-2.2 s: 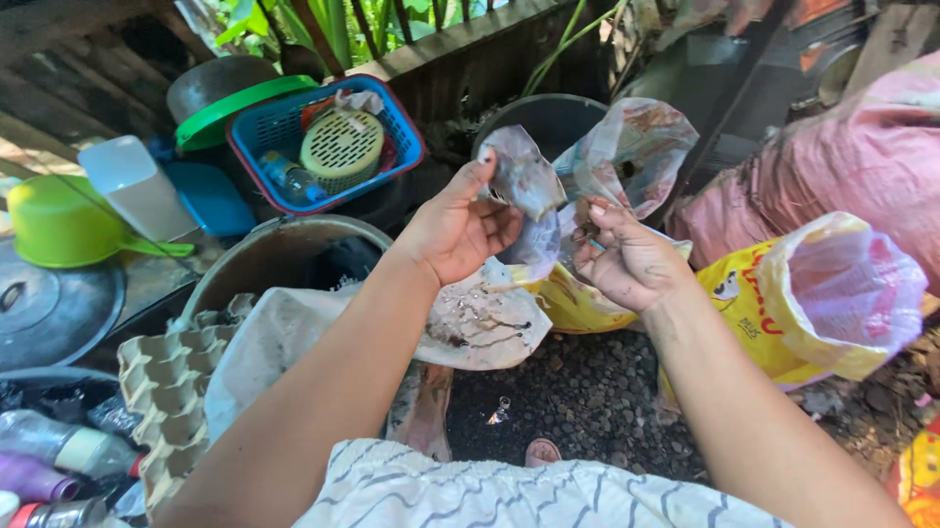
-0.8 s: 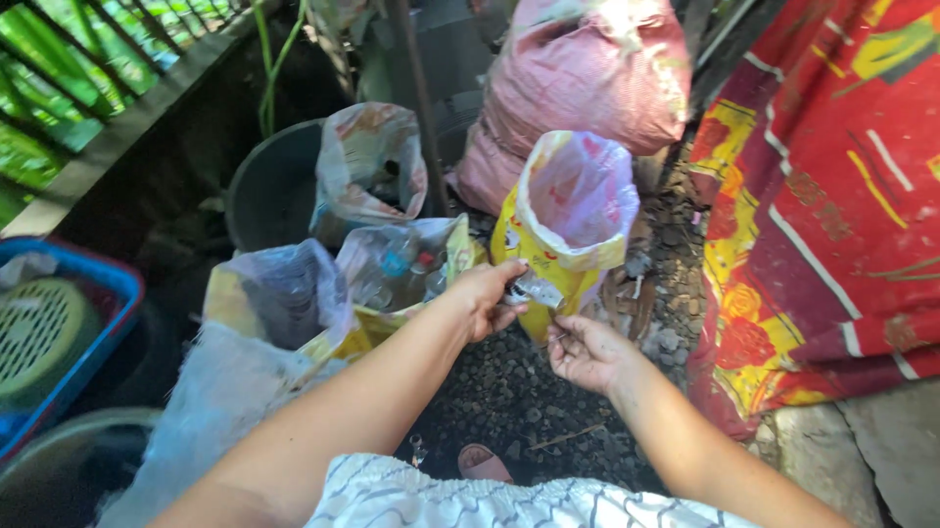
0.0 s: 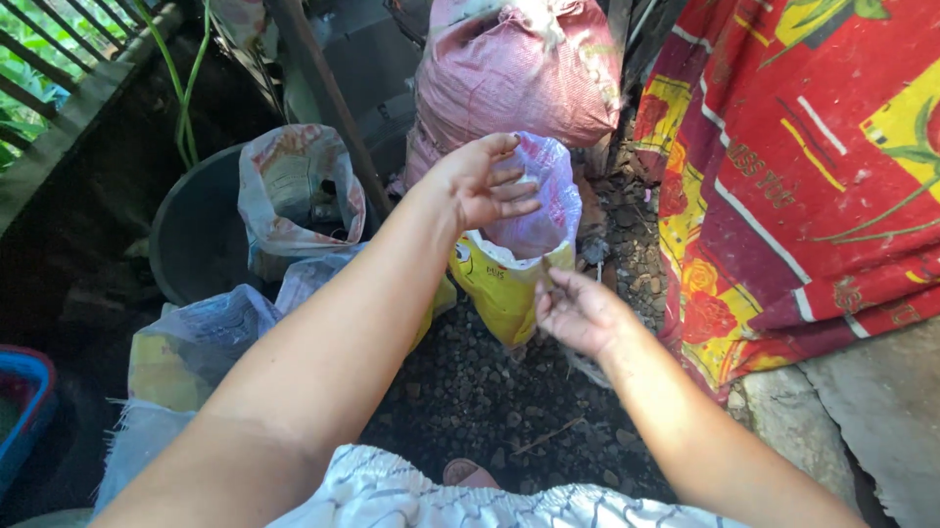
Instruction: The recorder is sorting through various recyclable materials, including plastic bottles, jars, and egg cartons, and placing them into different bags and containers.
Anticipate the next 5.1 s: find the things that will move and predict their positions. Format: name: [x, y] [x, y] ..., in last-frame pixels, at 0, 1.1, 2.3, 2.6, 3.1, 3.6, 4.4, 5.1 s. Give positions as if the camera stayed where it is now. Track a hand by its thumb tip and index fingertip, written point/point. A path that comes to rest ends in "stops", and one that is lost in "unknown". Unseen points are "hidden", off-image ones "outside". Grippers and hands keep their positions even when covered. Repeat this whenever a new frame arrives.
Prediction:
torn white woven sack with red print: [144, 447] [144, 447] [144, 447] [144, 447] [144, 447] outside outside outside
left hand: [509, 137]/[519, 146] [292, 211]/[299, 206] [179, 373]/[191, 372] [126, 379]/[137, 382] outside outside outside outside
right hand: [552, 271]/[545, 272] [322, 229]/[308, 203] [313, 188]/[315, 210] [228, 180]/[234, 190] outside/[186, 517] outside outside outside

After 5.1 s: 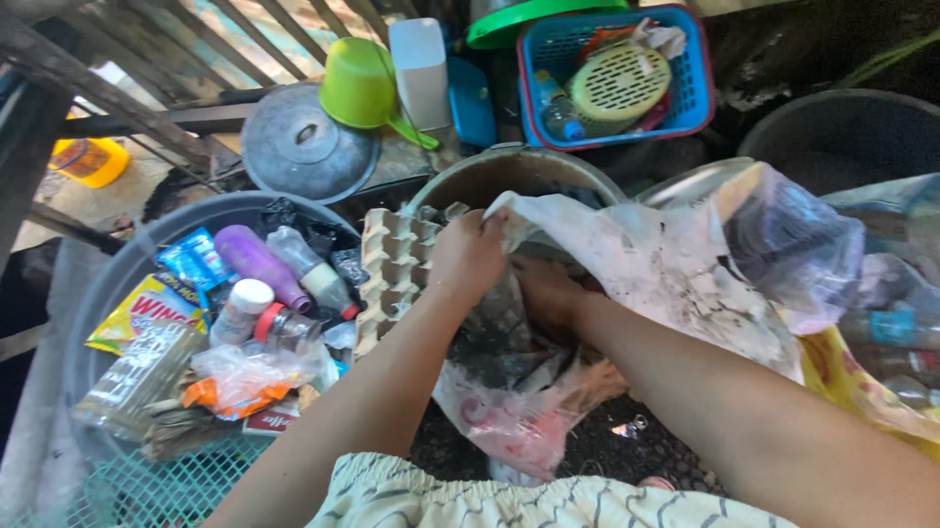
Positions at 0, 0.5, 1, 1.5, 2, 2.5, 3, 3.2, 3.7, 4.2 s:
small dirty round lid: hidden hidden hidden [624, 260] [775, 297] outside [928, 329] outside hidden hidden
torn white woven sack with red print: [573, 308] [557, 302] [574, 303] [560, 299] [616, 313] [672, 323] [787, 319] [849, 317] outside outside
left hand: [500, 209]/[493, 229] [505, 209]/[503, 222] [505, 203]/[506, 215] [490, 188]/[499, 193] [499, 200]/[499, 209] [532, 207]/[527, 218] [645, 157]/[639, 171] [716, 132]/[713, 151] [865, 119]/[854, 141] outside
right hand: [508, 299]/[501, 275] [500, 302]/[503, 265] [517, 299]/[513, 284] [641, 272]/[641, 262] [813, 299]/[796, 288] outside outside outside outside outside

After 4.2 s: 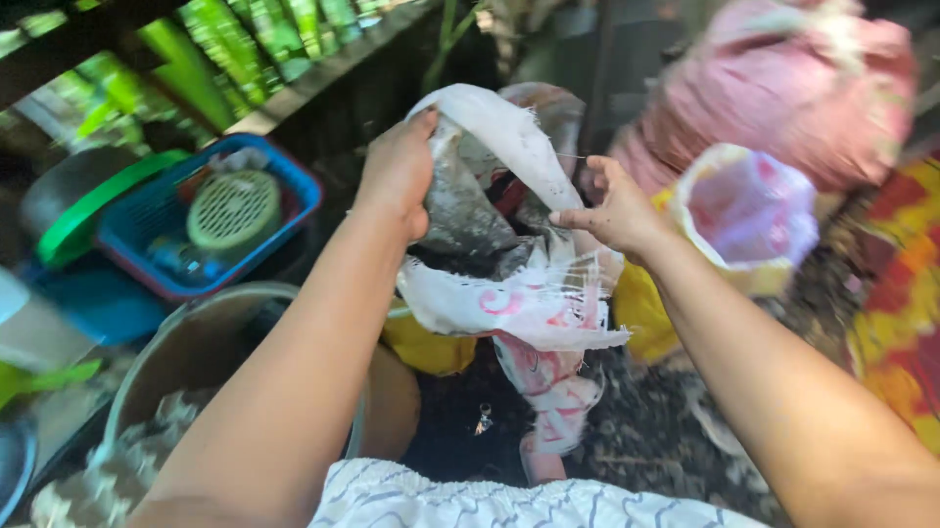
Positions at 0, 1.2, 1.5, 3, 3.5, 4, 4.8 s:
torn white woven sack with red print: [499, 249] [824, 309] [836, 308] outside [818, 460] [857, 465] [882, 456]
left hand: [430, 113]/[454, 120] [727, 281]/[745, 229] [701, 279]/[632, 226] [834, 251]/[827, 258] [904, 267]/[884, 251] outside outside
right hand: [556, 222]/[590, 169] outside outside unknown

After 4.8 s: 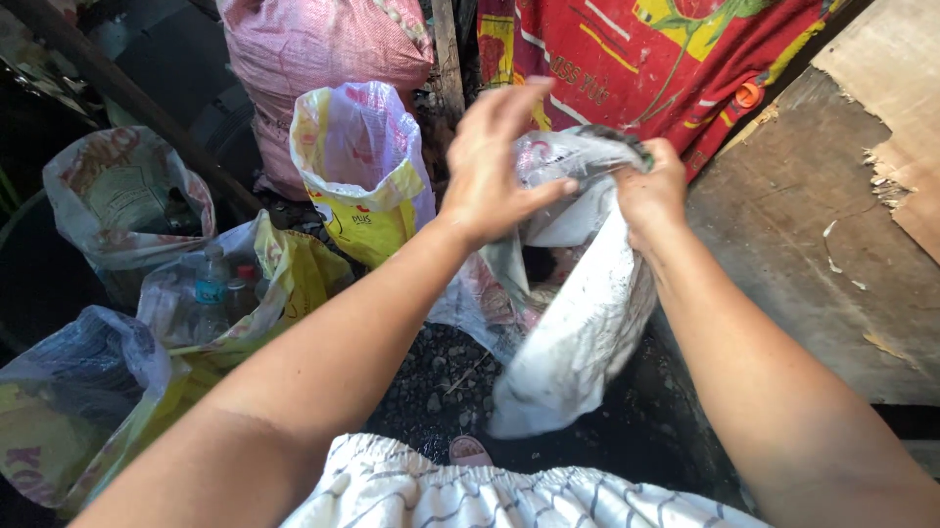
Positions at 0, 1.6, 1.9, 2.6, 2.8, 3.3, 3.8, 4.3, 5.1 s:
torn white woven sack with red print: [558, 279] [516, 159] [454, 265] stops
left hand: [560, 188]/[534, 100] [402, 250]/[398, 240] [89, 292]/[53, 259] outside outside outside outside outside outside
right hand: [603, 159]/[620, 148] [541, 50]/[551, 38] [213, 198]/[208, 192] outside outside outside outside outside outside

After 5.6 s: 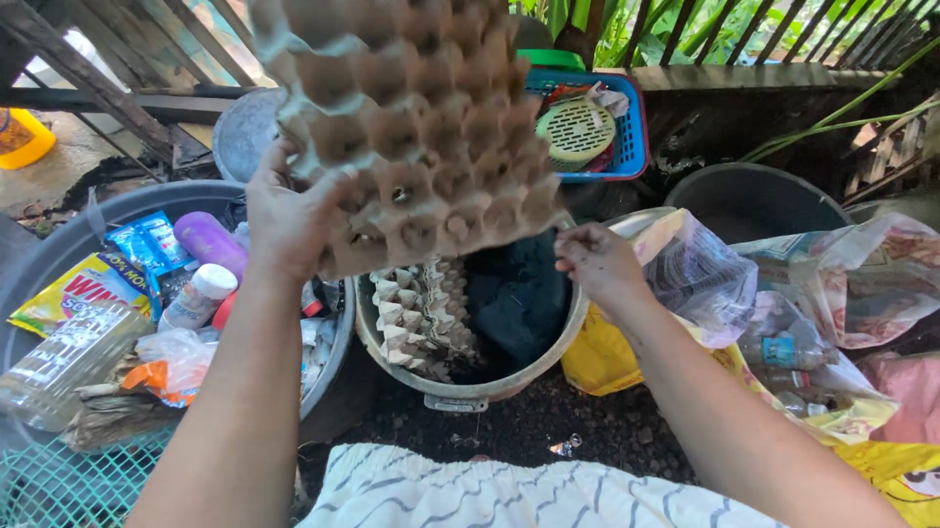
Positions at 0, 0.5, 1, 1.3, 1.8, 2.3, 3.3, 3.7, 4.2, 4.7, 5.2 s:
cardboard egg tray: [411, 125] [476, 151] [532, 212] [571, 183] [682, 235] [681, 273] [672, 334] [660, 336] [737, 281] [824, 349] [893, 439]
worn grey cardboard egg tray: [421, 315] [421, 315] [421, 315] [421, 315] [421, 315] [408, 262] [397, 268] [404, 250] stops
left hand: [357, 177]/[330, 142] [380, 213]/[372, 171] [444, 245]/[437, 207] [474, 239]/[468, 182] [464, 292]/[446, 275] [416, 305]/[416, 302] [448, 299]/[444, 303] [473, 295]/[459, 288] [643, 195]/[653, 221] [756, 331]/[736, 277] outside/[906, 355]
right hand: [560, 243]/[559, 242] [661, 210]/[628, 220] [649, 231]/[615, 227] [666, 242]/[657, 226] [735, 287]/[761, 263] [728, 311]/[741, 295] [728, 368]/[732, 359] [698, 367]/[713, 349] [796, 384]/[820, 362] outside outside

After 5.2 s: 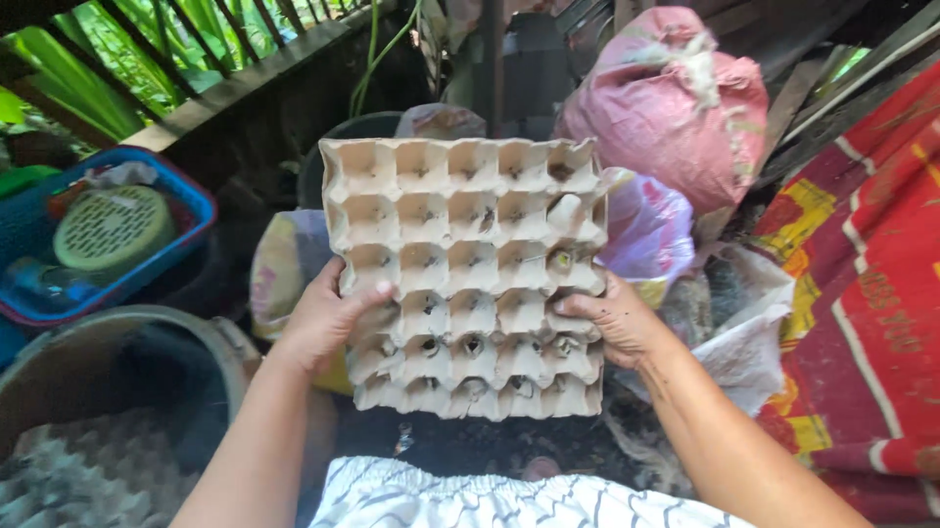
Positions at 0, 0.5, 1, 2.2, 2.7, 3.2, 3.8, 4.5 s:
torn white woven sack with red print: [727, 330] [727, 330] [727, 330] [728, 350] [792, 331] [815, 296] [818, 258] [852, 286]
cardboard egg tray: [467, 276] [570, 228] [596, 50] [774, 144] [791, 172] [774, 170] [765, 177] [848, 171]
left hand: [381, 279]/[359, 252] [515, 237]/[484, 207] [531, 79]/[502, 33] [727, 140]/[700, 129] [728, 167]/[707, 152] [711, 164]/[686, 149] [716, 171]/[692, 162] [784, 134]/[761, 133]
right hand: [560, 305]/[554, 266] [662, 261]/[651, 235] [689, 128]/[694, 97] [779, 285]/[781, 283] [730, 289]/[731, 288] [731, 285]/[727, 290] [789, 245]/[773, 258] outside/[935, 212]

